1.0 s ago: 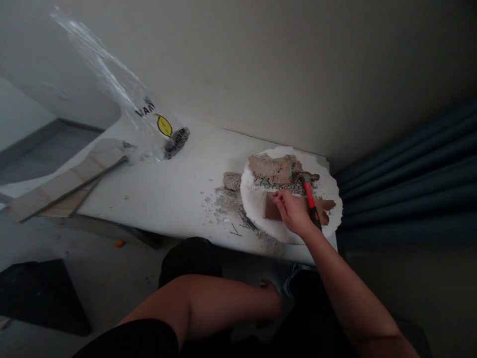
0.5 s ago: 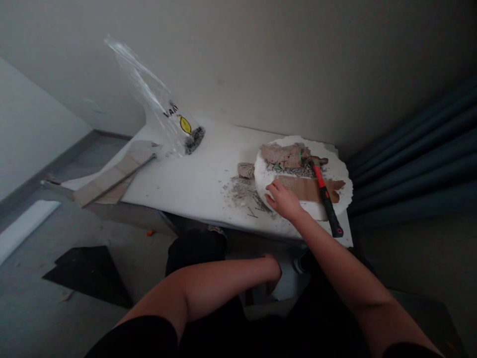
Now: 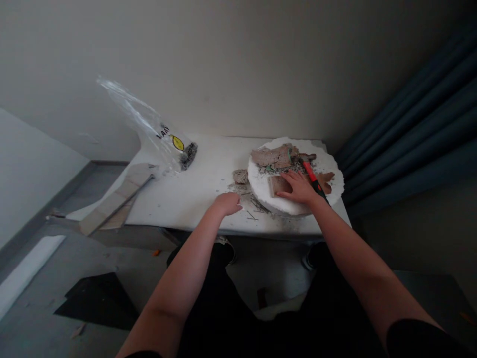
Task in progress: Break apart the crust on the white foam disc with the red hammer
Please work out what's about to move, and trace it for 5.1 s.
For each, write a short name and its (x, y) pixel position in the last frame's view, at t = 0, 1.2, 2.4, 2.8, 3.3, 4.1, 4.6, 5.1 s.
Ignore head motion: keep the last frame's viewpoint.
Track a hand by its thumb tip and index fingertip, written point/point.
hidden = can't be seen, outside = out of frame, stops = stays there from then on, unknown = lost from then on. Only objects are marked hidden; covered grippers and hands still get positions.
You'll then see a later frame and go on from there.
red and black hammer: (314, 180) (313, 182) (314, 183) (313, 182) (322, 183) (305, 197) (304, 200) (310, 196)
left hand: (241, 207)/(239, 206) (271, 184)/(271, 183) (273, 185)/(272, 184) (274, 186)/(273, 188) stops
right hand: (277, 193)/(280, 174) (311, 188)/(316, 181) (311, 188)/(315, 178) (312, 187)/(317, 182) (320, 186)/(318, 171) (313, 209)/(303, 191) (313, 212)/(303, 192) (314, 209)/(306, 188)

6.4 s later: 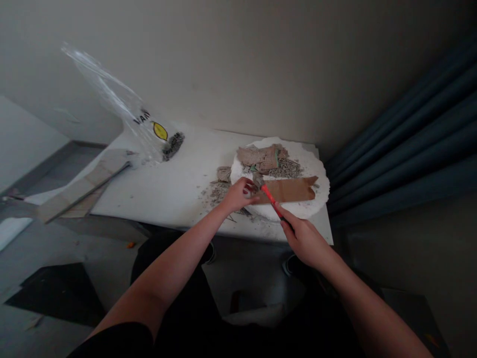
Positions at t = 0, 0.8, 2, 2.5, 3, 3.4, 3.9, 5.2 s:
red and black hammer: (278, 210) (281, 211) (298, 201) stops
small metal nail: hidden hidden (236, 198) (259, 192) (256, 188) stops
left hand: (259, 199)/(253, 186) (260, 202)/(254, 185) (232, 202)/(235, 201) (260, 194)/(258, 196) (257, 192)/(257, 193) stops
right hand: (285, 224)/(276, 203) (284, 224)/(276, 203) (299, 207)/(295, 191) stops

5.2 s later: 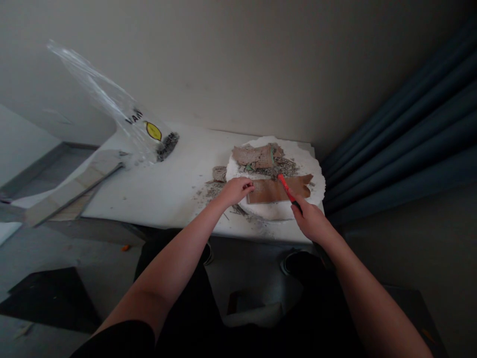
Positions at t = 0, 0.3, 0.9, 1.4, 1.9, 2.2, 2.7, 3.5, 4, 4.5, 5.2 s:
red and black hammer: (292, 199) (292, 199) (292, 199) (282, 203) (276, 208) (277, 207) (279, 206) (279, 206) (273, 210) (274, 208) (300, 197)
left hand: (253, 188)/(251, 192) (253, 188)/(251, 192) (254, 189)/(252, 192) (254, 189)/(252, 192) (254, 190)/(251, 194) (254, 191)/(252, 194) (254, 193)/(252, 195) (249, 193)/(250, 185) (252, 202)/(249, 182) (252, 202)/(249, 180) (220, 208)/(219, 206)
right hand: (293, 207)/(288, 193) (293, 207)/(288, 192) (293, 207)/(288, 192) (286, 216)/(280, 195) (282, 222)/(273, 199) (282, 221)/(273, 198) (282, 221)/(274, 198) (283, 220)/(274, 198) (278, 224)/(270, 203) (279, 224)/(271, 201) (300, 206)/(298, 189)

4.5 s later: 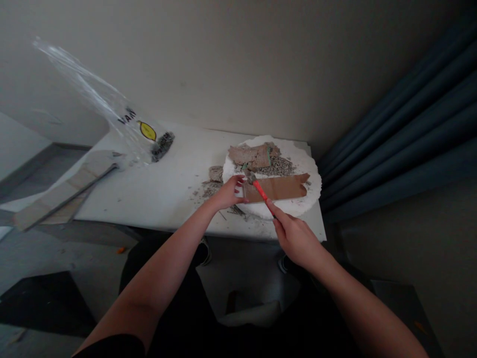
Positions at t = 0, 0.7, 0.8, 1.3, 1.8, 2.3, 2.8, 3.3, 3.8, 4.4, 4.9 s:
red and black hammer: (271, 207) (296, 195) (294, 196) (293, 196) (294, 196) (293, 197) (293, 195) (293, 196) (293, 195) (293, 196) (289, 198)
small metal nail: hidden hidden hidden hidden (258, 200) (266, 199) (251, 184) stops
left hand: (249, 202)/(245, 180) (217, 208)/(216, 207) (219, 217)/(221, 214) (221, 215)/(222, 217) (255, 205)/(259, 205) (265, 201)/(266, 202) (252, 188)/(253, 190) (253, 189)/(253, 190) (253, 188)/(254, 191) (253, 189)/(253, 191) (252, 191)/(253, 181)
right hand: (275, 223)/(267, 200) (297, 205)/(294, 187) (296, 205)/(293, 188) (294, 205)/(291, 188) stops

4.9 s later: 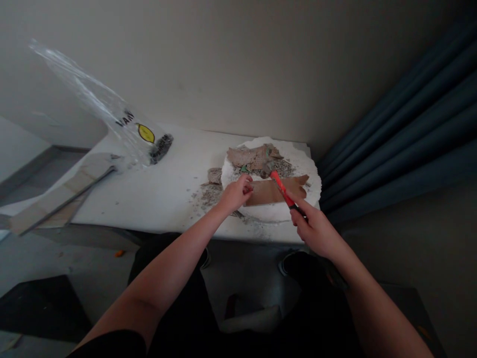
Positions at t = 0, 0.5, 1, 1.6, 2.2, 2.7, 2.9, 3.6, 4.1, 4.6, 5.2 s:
red and black hammer: (288, 201) (277, 208) (276, 209) (274, 209) (284, 203) stops
left hand: (251, 193)/(252, 183) (251, 194)/(249, 181) (251, 195)/(249, 182) (226, 187)/(227, 176) (227, 218)/(231, 215) (225, 216)/(228, 216) (221, 214)/(225, 212) (258, 195)/(258, 195) (254, 190)/(254, 192) stops
right hand: (293, 212)/(288, 191) (282, 222)/(274, 199) (279, 223)/(271, 201) (277, 223)/(268, 202) (287, 211)/(281, 193) stops

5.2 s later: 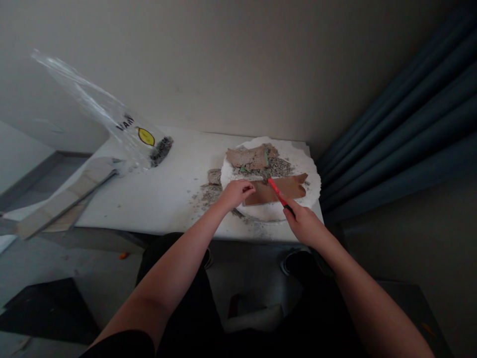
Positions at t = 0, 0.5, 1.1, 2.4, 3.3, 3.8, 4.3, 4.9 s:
red and black hammer: (282, 201) (278, 206) (275, 209) (273, 212) (280, 207) (289, 202) stops
small metal nail: hidden hidden hidden hidden hidden hidden (238, 189) (252, 184)
left hand: (254, 191)/(254, 193) (254, 192)/(251, 195) (255, 193)/(251, 195) (241, 192)/(246, 186) (225, 208)/(226, 206) (225, 208)/(225, 210) (236, 194)/(238, 192) (253, 189)/(252, 189)
right hand: (285, 211)/(278, 194) (283, 218)/(275, 198) (281, 221)/(272, 200) (279, 224)/(269, 204) (284, 218)/(276, 198) (291, 209)/(284, 192) stops

